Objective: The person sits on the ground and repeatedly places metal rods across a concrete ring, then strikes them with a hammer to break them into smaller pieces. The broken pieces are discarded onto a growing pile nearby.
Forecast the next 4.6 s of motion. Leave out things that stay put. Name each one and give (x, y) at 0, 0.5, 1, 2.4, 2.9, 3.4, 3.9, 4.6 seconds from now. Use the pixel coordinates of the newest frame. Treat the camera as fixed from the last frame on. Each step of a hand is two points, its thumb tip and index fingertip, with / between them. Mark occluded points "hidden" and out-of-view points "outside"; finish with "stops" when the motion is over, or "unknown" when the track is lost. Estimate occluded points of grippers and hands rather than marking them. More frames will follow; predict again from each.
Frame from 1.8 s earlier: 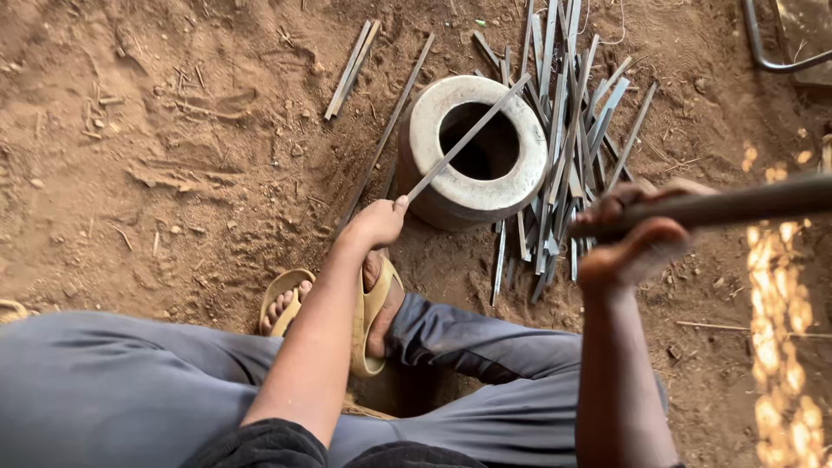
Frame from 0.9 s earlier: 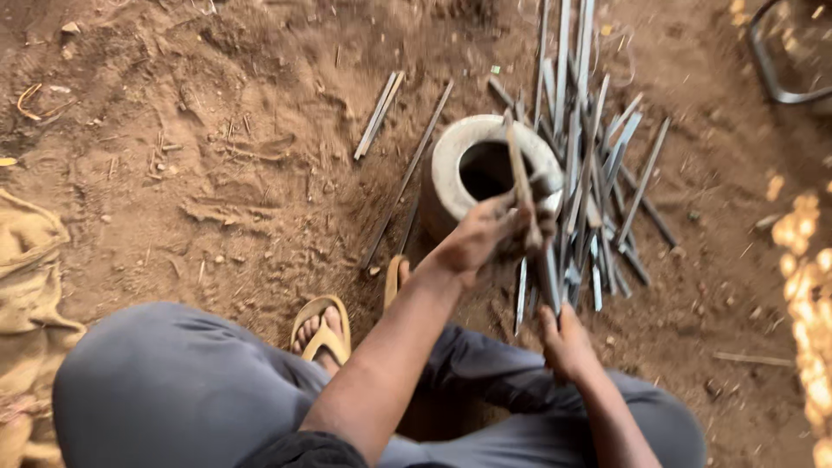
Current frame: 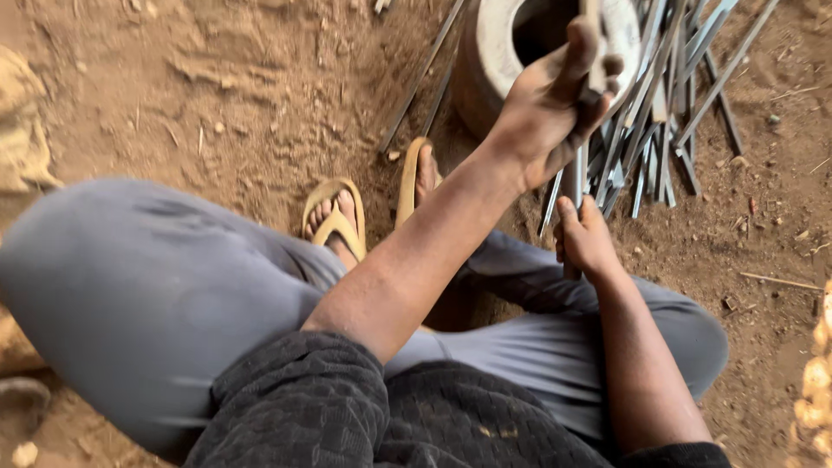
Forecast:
metal-handled hammer: (575, 159) (583, 161) (803, 76) (578, 180) (577, 190) (577, 190) (770, 164) (737, 108)
square metal rod: (591, 26) (598, 45) (548, 62) (630, 49) (611, 62) (622, 76) (521, 72) (486, 64)
left hand: (575, 42)/(618, 50) (594, 56)/(620, 49) (519, 136)/(519, 172) (601, 44)/(640, 70) (581, 59)/(616, 69) (603, 59)/(618, 96) (499, 123)/(480, 128) (482, 119)/(471, 125)
right hand: (561, 199)/(566, 210) (565, 196)/(565, 208) (693, 175)/(677, 162) (559, 241)/(569, 244) (559, 238)/(570, 241) (562, 234)/(569, 238) (718, 198)/(690, 181) (640, 197)/(635, 203)

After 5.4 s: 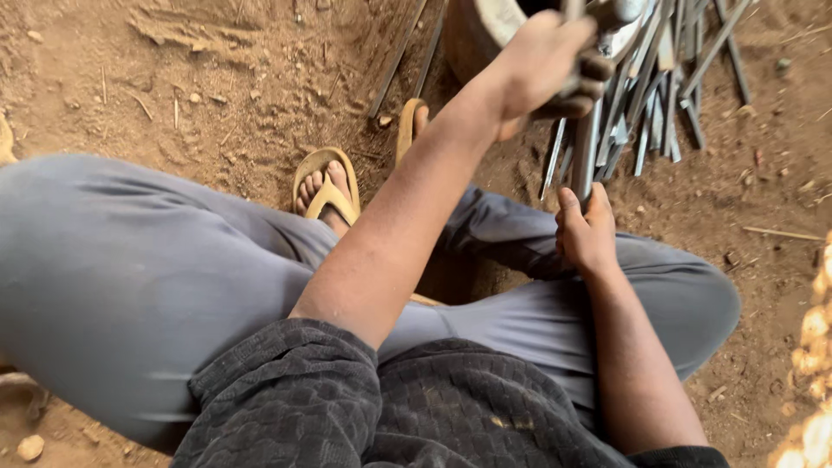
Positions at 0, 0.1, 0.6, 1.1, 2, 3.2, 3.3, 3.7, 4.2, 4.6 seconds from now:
metal-handled hammer: (589, 124) (603, 97) outside (776, 29) (582, 132) (582, 141) (580, 142) (583, 130) (830, 98) outside
square metal rod: (572, 10) outside (543, 5) outside hidden hidden hidden (568, 10) (534, 21) (512, 22)
left hand: (587, 35)/(595, 50) (551, 46)/(563, 54) (439, 72)/(425, 93) (469, 59)/(451, 85) outside/(603, 3) (612, 38)/(585, 66) (606, 41)/(585, 67) (548, 117)/(541, 108) (440, 73)/(402, 103) (414, 63)/(376, 91)
right hand: (569, 187)/(576, 195) (574, 182)/(575, 193) outside (661, 161)/(648, 166) (556, 207)/(566, 214) (558, 203)/(568, 212) (557, 203)/(568, 211) (565, 200)/(569, 216) (708, 208)/(682, 207) outside

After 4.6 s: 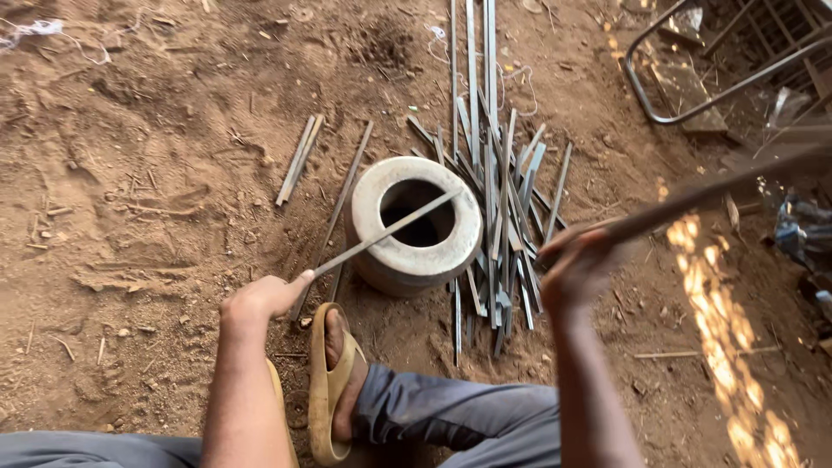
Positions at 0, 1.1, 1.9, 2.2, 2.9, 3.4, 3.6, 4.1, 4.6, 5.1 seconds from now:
metal-handled hammer: (702, 195) (431, 291) (445, 280) (443, 277) (446, 271) (443, 272) (444, 271) (442, 268) (439, 273) (433, 275)
square metal rod: (380, 237) (213, 287) stops
long square metal rod: (335, 214) (335, 214) (335, 214) (335, 214) (338, 211) (324, 203) (339, 196) (348, 190) (327, 193) (291, 182)
left hand: (310, 275)/(283, 299) (302, 302)/(293, 295) (298, 293)/(289, 293) (295, 287)/(292, 286) (305, 296)/(300, 294) (298, 265)/(293, 282) (334, 252)/(338, 269) (350, 238)/(355, 253) (290, 194)/(316, 173) (279, 194)/(275, 187)
right hand: (583, 230)/(582, 226) (457, 359)/(457, 370) (464, 340)/(464, 351) (465, 335)/(465, 347) (466, 329)/(464, 342) (463, 328)/(460, 341) (462, 327)/(462, 340) (461, 328)/(461, 340) (455, 332)/(457, 342) (446, 332)/(451, 341)

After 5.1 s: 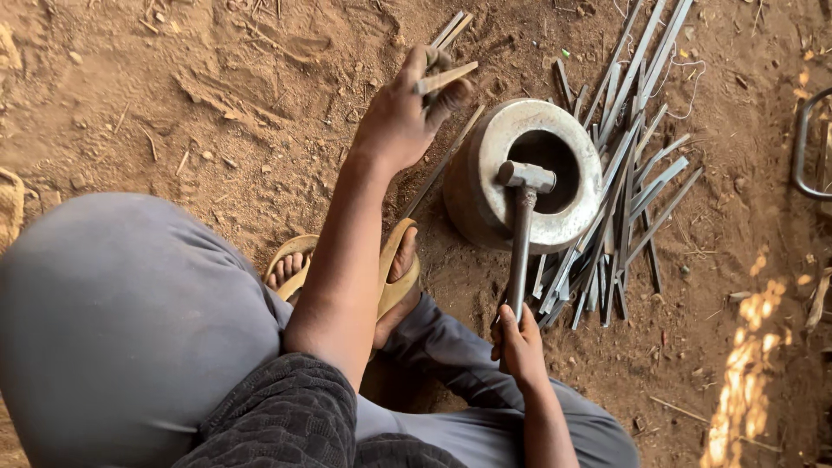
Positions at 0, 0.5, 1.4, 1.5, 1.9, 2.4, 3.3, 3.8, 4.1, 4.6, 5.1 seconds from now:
metal-handled hammer: (520, 247) (513, 247) (499, 248) (498, 248) (494, 247) (491, 248) (486, 246) (524, 259) (510, 252) (493, 294) (481, 303)
long square metal rod: (446, 78) (434, 90) (396, 107) (410, 119) (433, 86) (426, 114) (485, 163) (510, 149) (509, 173) (568, 200) (581, 226)
left hand: (457, 89)/(439, 76) (411, 73)/(413, 117) (495, 65)/(424, 159) (503, 78)/(437, 172) (512, 83)/(432, 150) (399, 159)/(393, 173) (426, 175)/(407, 169) (399, 203)/(396, 179) (449, 237)/(434, 228) (559, 202)/(585, 219) (579, 213)/(577, 249)
right hand: (504, 306)/(501, 314) (495, 307)/(493, 316) (474, 310)/(478, 314) (472, 310)/(477, 315) (465, 310)/(473, 312) (460, 312)/(468, 312) (464, 310)/(484, 299) (507, 312)/(494, 287) (476, 304)/(481, 289) (474, 306)/(479, 292) (473, 300)/(470, 299)

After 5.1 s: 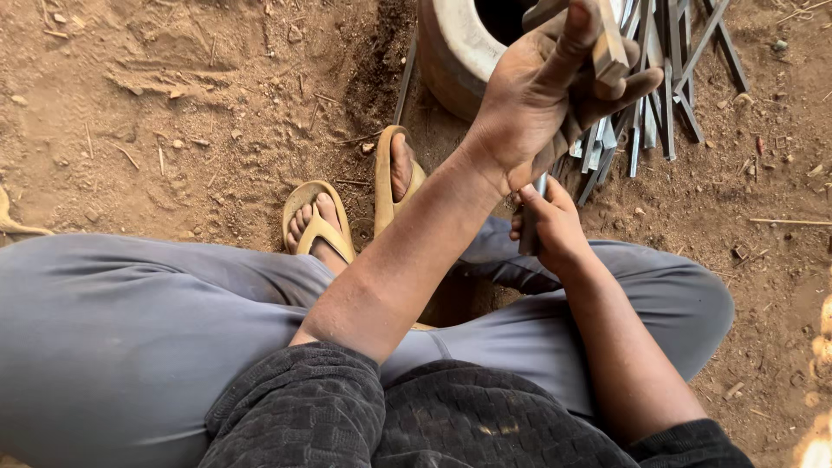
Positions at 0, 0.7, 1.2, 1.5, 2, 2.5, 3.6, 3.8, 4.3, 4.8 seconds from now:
metal-handled hammer: (537, 185) (812, 91) (611, 21) (591, 113) (592, 143) (776, 94) (557, 117) (555, 118) (675, 47) (622, 52)
long square metal rod: (607, 36) (515, 11) (510, 16) (515, 16) (570, 22) (487, 38) (493, 21) (493, 35) (455, 9) (439, 55)
left hand: (574, 23)/(603, 75) (451, 118)/(441, 140) (448, 117)/(444, 147) (481, 93)/(492, 112) outside/(607, 50) (439, 115)/(430, 134) (494, 49)/(504, 74) (480, 24)/(507, 32) (360, 78)/(348, 118) (339, 108)/(319, 137)
right hand: (526, 185)/(524, 185) (690, 156)/(662, 147) (582, 117)/(580, 133) (568, 198)/(579, 202) (575, 207)/(579, 211) (661, 201)/(651, 201) (550, 193)/(566, 202) (539, 196)/(546, 209) (617, 173)/(596, 171) (603, 126)/(596, 135)

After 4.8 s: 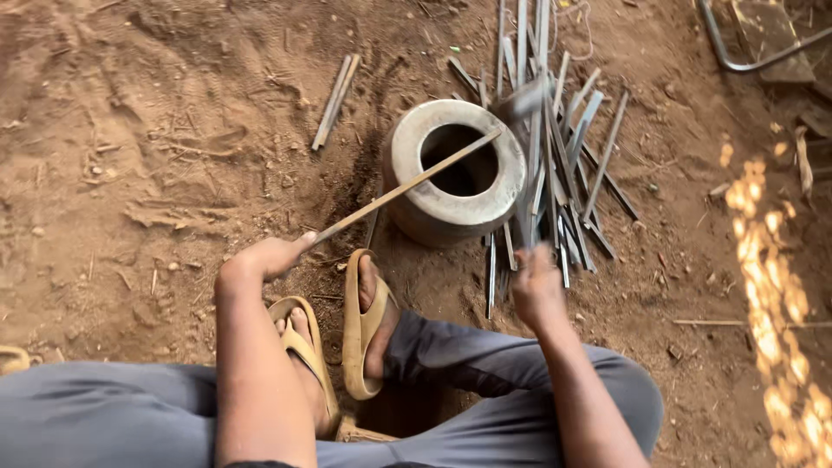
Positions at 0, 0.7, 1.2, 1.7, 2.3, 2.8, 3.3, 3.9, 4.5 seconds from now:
metal-handled hammer: (530, 189) (819, 212) (556, 214) (569, 236) (504, 237) (481, 245) (522, 209) (665, 157) (534, 230)
long square metal rod: (397, 191) (362, 181) (357, 171) (463, 163) (401, 156) (464, 188) (434, 173) (403, 197) (427, 168)
left hand: (314, 234)/(295, 258) (288, 220)/(281, 213) (275, 217)/(281, 209) (395, 263)/(401, 223) (379, 211)/(382, 226) (472, 214)/(483, 217) (387, 244)/(387, 225) (305, 254)/(298, 268) (421, 233)/(421, 239)
right hand: (527, 240)/(525, 247) (766, 233)/(720, 194) (533, 273)/(533, 280) (540, 291)/(543, 296) (507, 305)/(521, 296) (482, 299)/(493, 289) (510, 273)/(519, 266) (600, 205)/(604, 197) (523, 307)/(531, 307)

